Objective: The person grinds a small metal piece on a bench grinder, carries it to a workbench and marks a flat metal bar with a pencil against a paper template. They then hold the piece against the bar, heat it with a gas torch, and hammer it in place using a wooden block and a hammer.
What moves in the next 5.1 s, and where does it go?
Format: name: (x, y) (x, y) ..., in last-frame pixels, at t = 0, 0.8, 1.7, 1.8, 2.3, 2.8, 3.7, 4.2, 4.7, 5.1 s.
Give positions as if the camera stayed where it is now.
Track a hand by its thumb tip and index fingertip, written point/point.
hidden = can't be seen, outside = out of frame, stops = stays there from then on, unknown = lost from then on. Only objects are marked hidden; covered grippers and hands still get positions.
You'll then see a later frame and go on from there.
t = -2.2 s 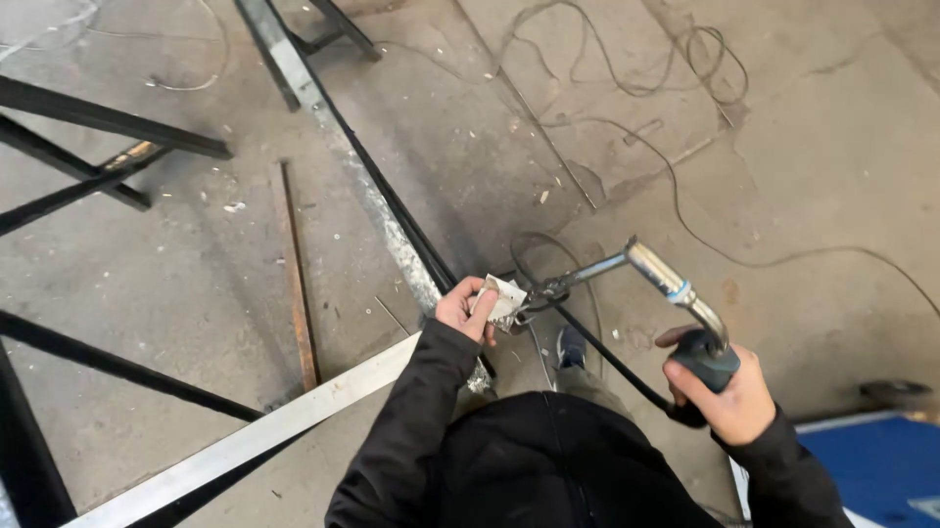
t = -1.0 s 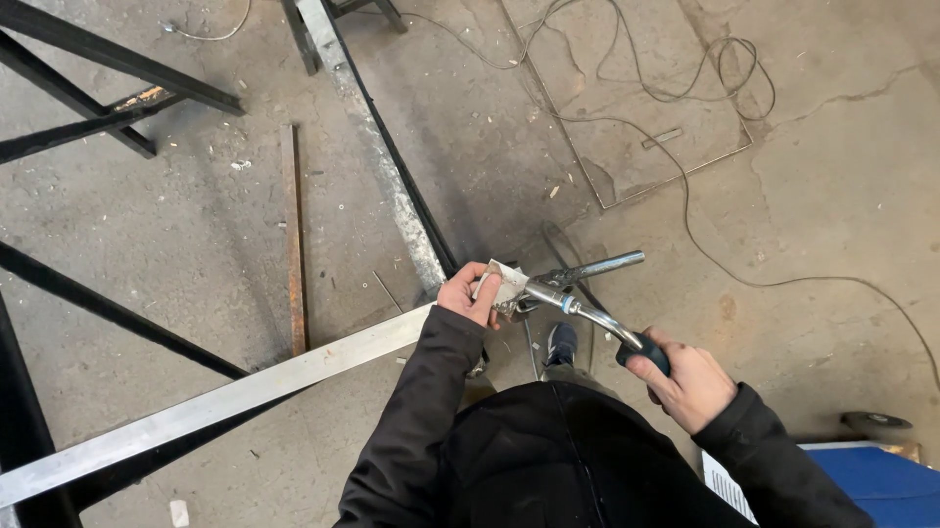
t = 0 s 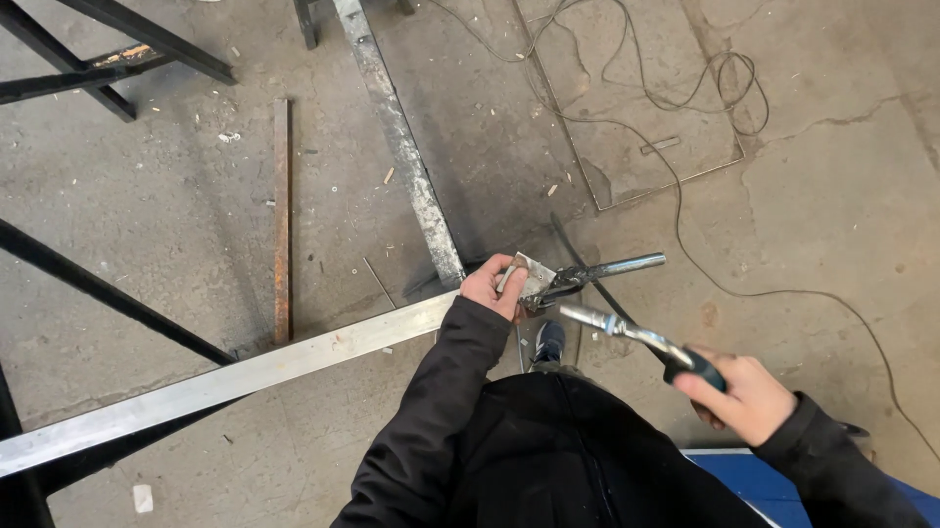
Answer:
welding torch with blue handle: (668, 352) (536, 362) (527, 371) (526, 372) (521, 371) (524, 372) (527, 375) (575, 417) (597, 460) (671, 383)
small metal plate: (532, 276) (382, 343) (425, 362) (428, 362) (438, 376) (430, 380) (427, 381) (409, 376) (413, 377) (503, 324)
left hand: (521, 275)/(522, 271) (362, 343)/(369, 336) (406, 354)/(415, 347) (410, 356)/(418, 350) (422, 374)/(429, 360) (413, 381)/(423, 368) (408, 376)/(419, 367) (388, 368)/(399, 360) (393, 370)/(405, 360) (486, 318)/(492, 310)
right hand: (680, 382)/(676, 386) (537, 387)/(565, 360) (518, 397)/(558, 387) (515, 397)/(554, 396) (513, 400)/(552, 388) (514, 398)/(553, 393) (515, 397)/(551, 398) (569, 442)/(565, 434) (594, 499)/(569, 447) (663, 411)/(647, 398)

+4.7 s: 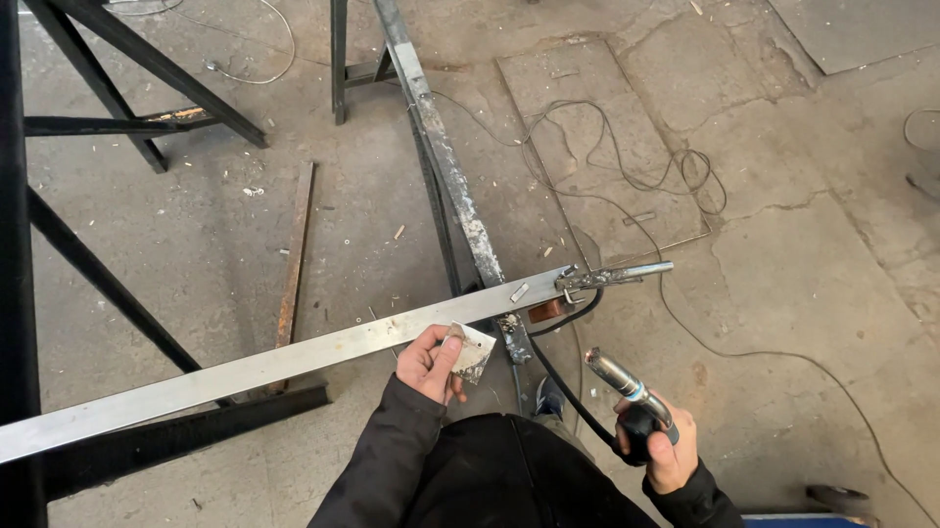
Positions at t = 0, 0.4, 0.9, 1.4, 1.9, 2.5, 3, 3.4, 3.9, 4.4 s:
welding torch with blue handle: (649, 408) (699, 355) (705, 319) (693, 312) (691, 311) (675, 312) (676, 307) (688, 291) (696, 287) (696, 285)
small metal plate: (470, 352) (552, 303) (564, 276) stops
left hand: (453, 343)/(462, 337) (538, 296)/(540, 293) (553, 273)/(555, 273) stops
right hand: (653, 433)/(618, 408) (696, 378)/(679, 373) (706, 334)/(705, 349) (692, 328)/(692, 338) (689, 326)/(691, 338) (676, 327)/(678, 337) (677, 320)/(681, 334) (690, 303)/(705, 328) (695, 299)/(706, 325) (694, 296)/(704, 322)

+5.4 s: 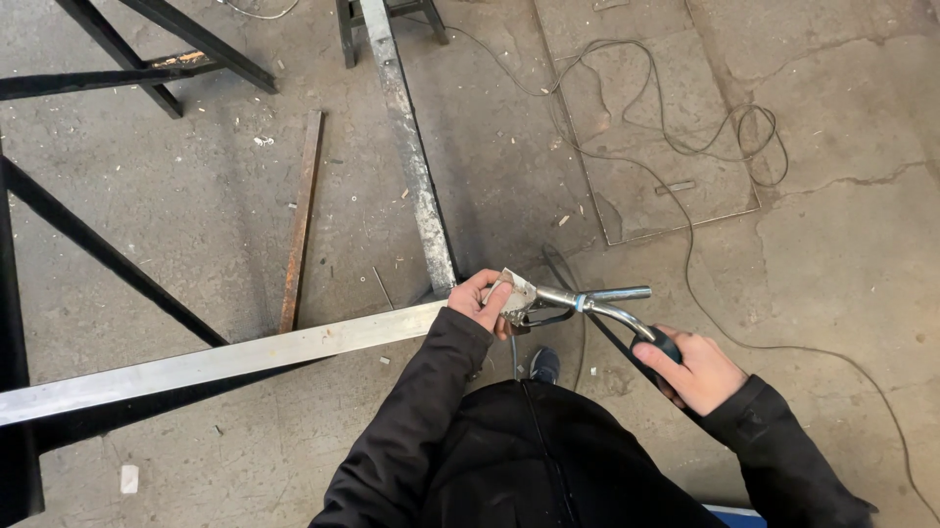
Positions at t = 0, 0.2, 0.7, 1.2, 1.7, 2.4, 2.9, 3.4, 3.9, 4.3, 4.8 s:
welding torch with blue handle: (643, 331) (641, 328) (644, 309) (644, 296) stops
right hand: (638, 348)/(653, 373) (631, 341)/(653, 368) (635, 321)/(666, 351) (641, 311)/(676, 343) (636, 315)/(681, 346) (632, 316)/(676, 347) stops

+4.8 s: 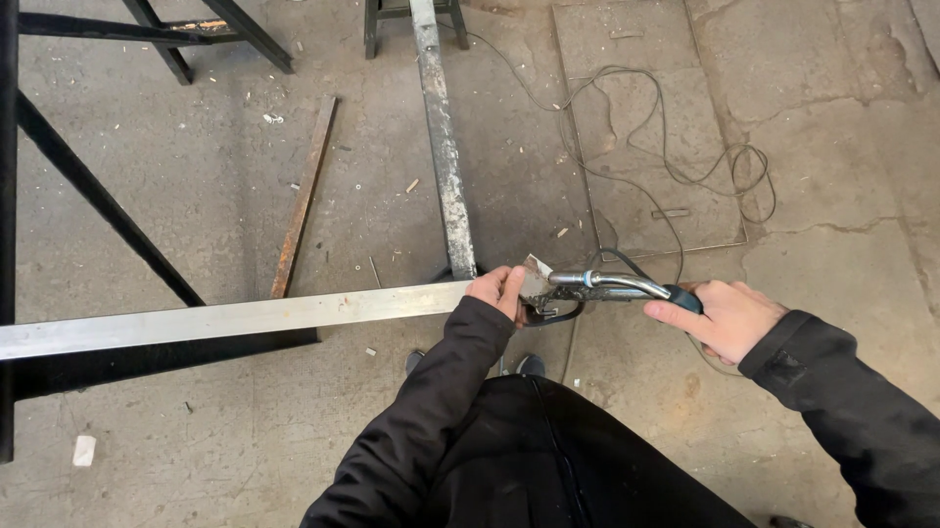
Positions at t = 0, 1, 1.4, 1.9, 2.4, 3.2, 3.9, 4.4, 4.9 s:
welding torch with blue handle: (662, 292) (684, 282) (683, 287) (682, 287) (676, 290) (667, 291) stops
left hand: (517, 273)/(525, 288) (517, 270)/(513, 287) (514, 270)/(511, 288) (514, 273)/(522, 290) (515, 273)/(522, 289) (516, 271)/(509, 294) stops
right hand: (649, 308)/(696, 343) (673, 297)/(715, 338) (670, 300)/(709, 338) (669, 302)/(712, 339) (664, 305)/(710, 340) (653, 306)/(698, 338) stops

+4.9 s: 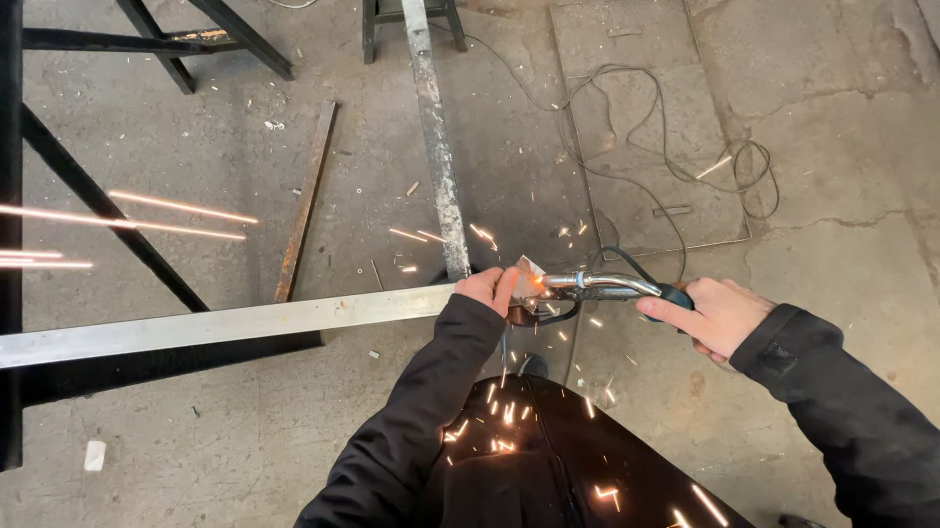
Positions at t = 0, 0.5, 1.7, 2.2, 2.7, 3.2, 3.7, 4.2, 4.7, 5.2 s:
welding torch with blue handle: (656, 292) (657, 292) (669, 293) (659, 296) (659, 297) (651, 298) (664, 298) (614, 316) (324, 250) (372, 239)
metal locking pliers: (593, 295) (593, 295) (593, 295) (593, 295) (593, 295) (593, 295) (593, 295) (593, 295) (593, 295) (572, 294)
left hand: (511, 272)/(501, 294) (506, 293)/(504, 276) (510, 271)/(500, 293) (509, 272)/(504, 292) (503, 301)/(497, 309) (627, 374)/(615, 301) (590, 355)/(585, 352) (620, 454)/(617, 385) (375, 273)/(354, 276) (396, 266)/(369, 276)
right hand: (640, 305)/(686, 341) (648, 303)/(694, 343) (662, 301)/(691, 343) (649, 307)/(682, 345) (650, 309)/(682, 347) (645, 311)/(678, 346) (658, 308)/(694, 352) (617, 358)/(606, 328) (596, 260)/(608, 250) (584, 274)/(599, 286)

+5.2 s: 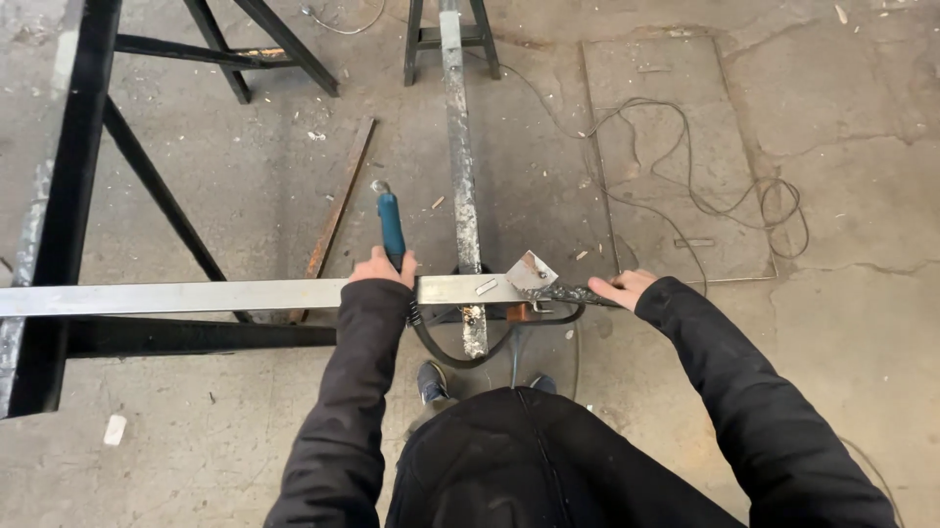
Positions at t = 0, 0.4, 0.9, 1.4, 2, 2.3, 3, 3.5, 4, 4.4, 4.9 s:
welding torch with blue handle: (391, 229) (399, 262) stops
small metal plate: (530, 273) (530, 273) (513, 263) (513, 241) (556, 219) (570, 172) (397, 293) (332, 355) (319, 331) (310, 316) (302, 302)
wooden handle with bent metal shank: (519, 312) (519, 312) (521, 315) (535, 335) (586, 379) (587, 387) (581, 401) (401, 341) (312, 264) (334, 267) (318, 265)
metal locking pliers: (576, 295) (572, 294) (580, 294) (563, 279) (593, 295) stops
left hand: (411, 255)/(385, 265) (512, 336)/(502, 326) (535, 314)/(512, 310) (558, 344)/(538, 351) (608, 389)/(583, 358) (618, 401)/(589, 378) (556, 406)/(570, 368) (427, 371)/(446, 373) (325, 296)/(278, 223) (358, 287)/(332, 228) (323, 289)/(322, 271)
right hand: (591, 280)/(607, 296) (584, 308)/(616, 311) (589, 320)/(627, 306) (577, 310)/(600, 287) (630, 273)/(621, 244) (630, 367)/(595, 312) (593, 462)/(628, 399) (373, 345)/(399, 317) (286, 297)/(295, 259) (315, 297)/(301, 255) (311, 285)/(297, 240)

